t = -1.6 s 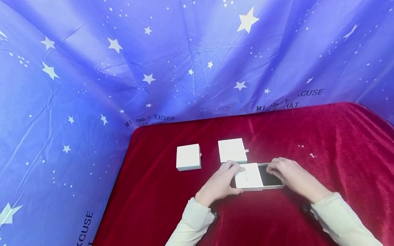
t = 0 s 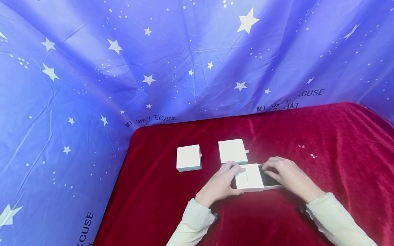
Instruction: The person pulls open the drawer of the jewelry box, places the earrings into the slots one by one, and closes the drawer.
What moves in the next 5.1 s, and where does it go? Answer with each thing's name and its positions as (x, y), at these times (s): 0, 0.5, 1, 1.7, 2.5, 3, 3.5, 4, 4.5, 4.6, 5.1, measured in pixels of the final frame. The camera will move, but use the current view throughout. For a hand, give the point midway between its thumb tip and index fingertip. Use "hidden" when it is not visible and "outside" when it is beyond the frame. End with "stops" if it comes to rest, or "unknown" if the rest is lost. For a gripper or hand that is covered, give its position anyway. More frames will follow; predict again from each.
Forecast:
right hand: (270, 173) (281, 165) (298, 158) (310, 156) (315, 158) (317, 158) (318, 157) (316, 155) (311, 156) (310, 156) (302, 159)

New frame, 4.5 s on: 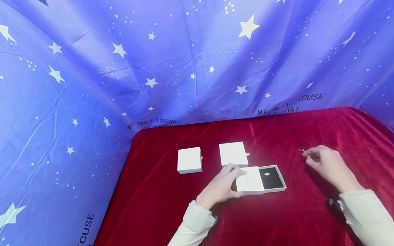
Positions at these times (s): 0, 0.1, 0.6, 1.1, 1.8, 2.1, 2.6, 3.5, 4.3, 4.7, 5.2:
small silver earring: hidden hidden hidden hidden (278, 165) (276, 169) (270, 175) (270, 180) hidden hidden (269, 182)
right hand: (311, 159) (310, 159) (303, 162) (297, 161) (286, 167) (283, 171) (276, 176) (276, 182) (276, 184) (275, 181) (283, 171)

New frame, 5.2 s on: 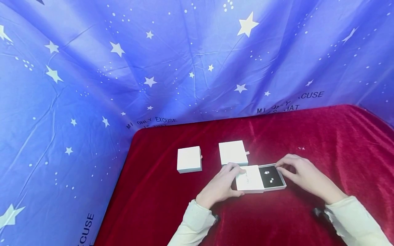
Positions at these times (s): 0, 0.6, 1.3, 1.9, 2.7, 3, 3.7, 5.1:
right hand: (283, 170) (286, 175) (287, 177) (287, 178) (283, 178) (281, 179) (279, 179) (267, 180)

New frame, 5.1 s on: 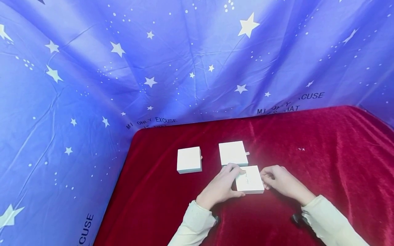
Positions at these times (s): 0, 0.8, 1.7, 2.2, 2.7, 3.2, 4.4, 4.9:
white drawer jewelry box with printed lid: (249, 180) (249, 180) (250, 180) (250, 181) (257, 175) (265, 164) (270, 155) (270, 155)
left hand: (250, 184) (250, 184) (250, 184) (251, 186) (258, 180) (267, 168) (273, 158) (273, 158)
right hand: (267, 181) (260, 174) (257, 180) (259, 181) (267, 175) (276, 164) (281, 155) (280, 154)

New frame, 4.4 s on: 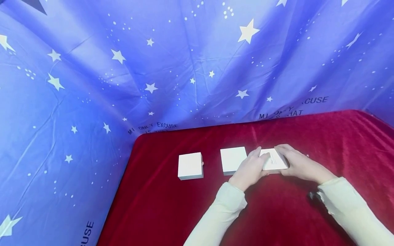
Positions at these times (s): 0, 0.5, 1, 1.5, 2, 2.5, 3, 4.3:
left hand: (275, 164) (275, 164) (276, 162) (265, 160) (248, 162) (229, 163) (207, 159) (194, 166)
right hand: (284, 160) (283, 160) (279, 158) (267, 157) (249, 160) (234, 160) (217, 162) (201, 165)

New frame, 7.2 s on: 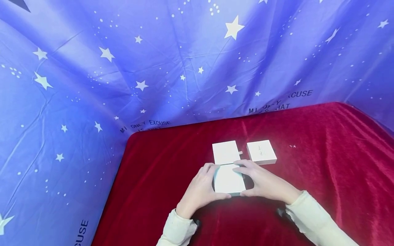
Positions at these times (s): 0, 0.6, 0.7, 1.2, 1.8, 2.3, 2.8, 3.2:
right hand: (243, 183) (246, 188) (246, 188) (247, 178) (253, 182) (252, 184) (253, 187) (255, 187)

